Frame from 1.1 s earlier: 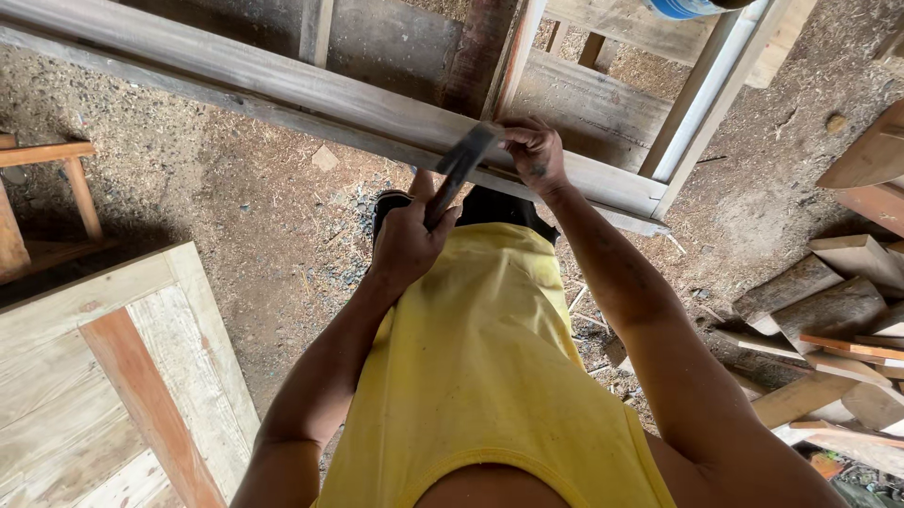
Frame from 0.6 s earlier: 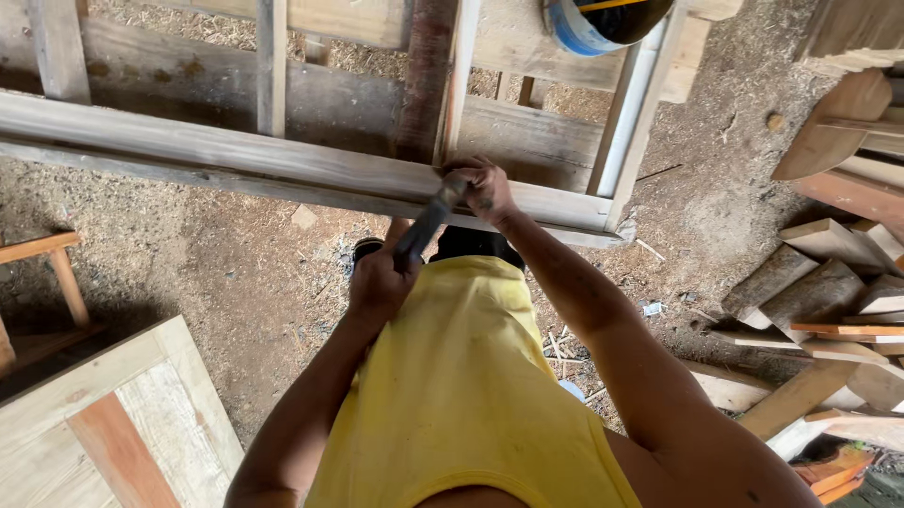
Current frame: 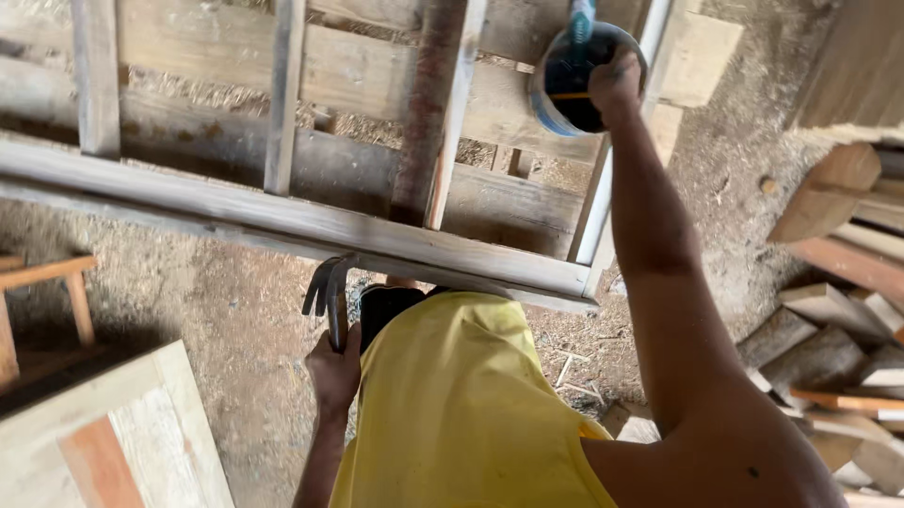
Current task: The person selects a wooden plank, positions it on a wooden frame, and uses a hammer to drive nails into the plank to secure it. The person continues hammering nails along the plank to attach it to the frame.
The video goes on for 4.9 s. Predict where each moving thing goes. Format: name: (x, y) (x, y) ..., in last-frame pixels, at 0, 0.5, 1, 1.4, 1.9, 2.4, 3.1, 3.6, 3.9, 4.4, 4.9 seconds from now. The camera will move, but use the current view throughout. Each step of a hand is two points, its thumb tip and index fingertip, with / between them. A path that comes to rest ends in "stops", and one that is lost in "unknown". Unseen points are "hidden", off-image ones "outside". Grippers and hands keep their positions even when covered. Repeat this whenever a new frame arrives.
claw hammer: (335, 294) (343, 307) (335, 306) (326, 307) (348, 255) (189, 334) (135, 302) (156, 261) (158, 247) (183, 249) (217, 254)
small metal nails: hidden hidden hidden hidden (387, 262) (289, 324) (234, 297) (207, 279) (230, 250) (261, 210) hidden
left hand: (356, 325)/(350, 341) (366, 335)/(361, 354) (356, 333)/(352, 347) (359, 313)/(355, 312) (370, 285)/(369, 299) (217, 345)/(207, 337) (157, 323)/(155, 315) (181, 291)/(184, 302) (176, 282)/(183, 285) (193, 285)/(192, 295) (207, 280)/(203, 279)
right hand: (606, 62)/(602, 62) (571, 68)/(583, 66) (583, 60)/(581, 57) (603, 76)/(591, 75) (389, 255)/(383, 260) (289, 319)/(286, 318) (237, 265)/(234, 280) (208, 290)/(213, 293) (250, 226)/(255, 238) (264, 204)/(255, 206) (285, 204)/(267, 207)

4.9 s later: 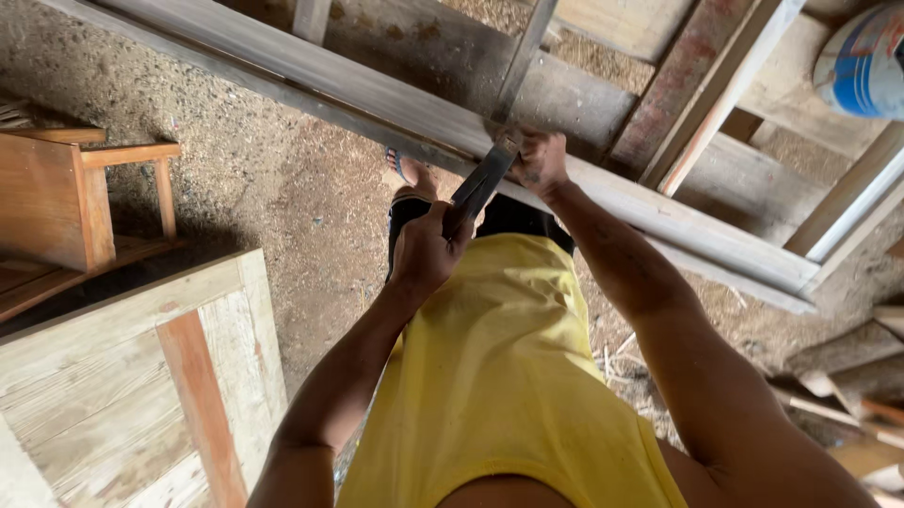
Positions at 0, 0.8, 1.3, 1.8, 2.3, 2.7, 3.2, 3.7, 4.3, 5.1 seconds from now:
claw hammer: (480, 183) (331, 123) (178, 77) (173, 62) (190, 47) (196, 48) (151, 10) outside outside outside
small metal nails: hidden hidden (221, 156) (302, 39) hidden hidden hidden hidden outside hidden
left hand: (468, 211)/(454, 207) (361, 172)/(360, 174) (200, 134)/(205, 144) (183, 110)/(191, 125) (193, 89)/(204, 105) (187, 70)/(204, 79) (169, 58)/(171, 61) (88, 58)/(97, 61) outside outside
right hand: (518, 133)/(497, 133) (363, 145)/(355, 176) (223, 153)/(228, 168) (308, 44)/(300, 37) (280, 37)/(271, 30) (304, 36)/(288, 32) (250, 25)/(244, 26) (125, 37)/(127, 68) outside/(6, 69) outside

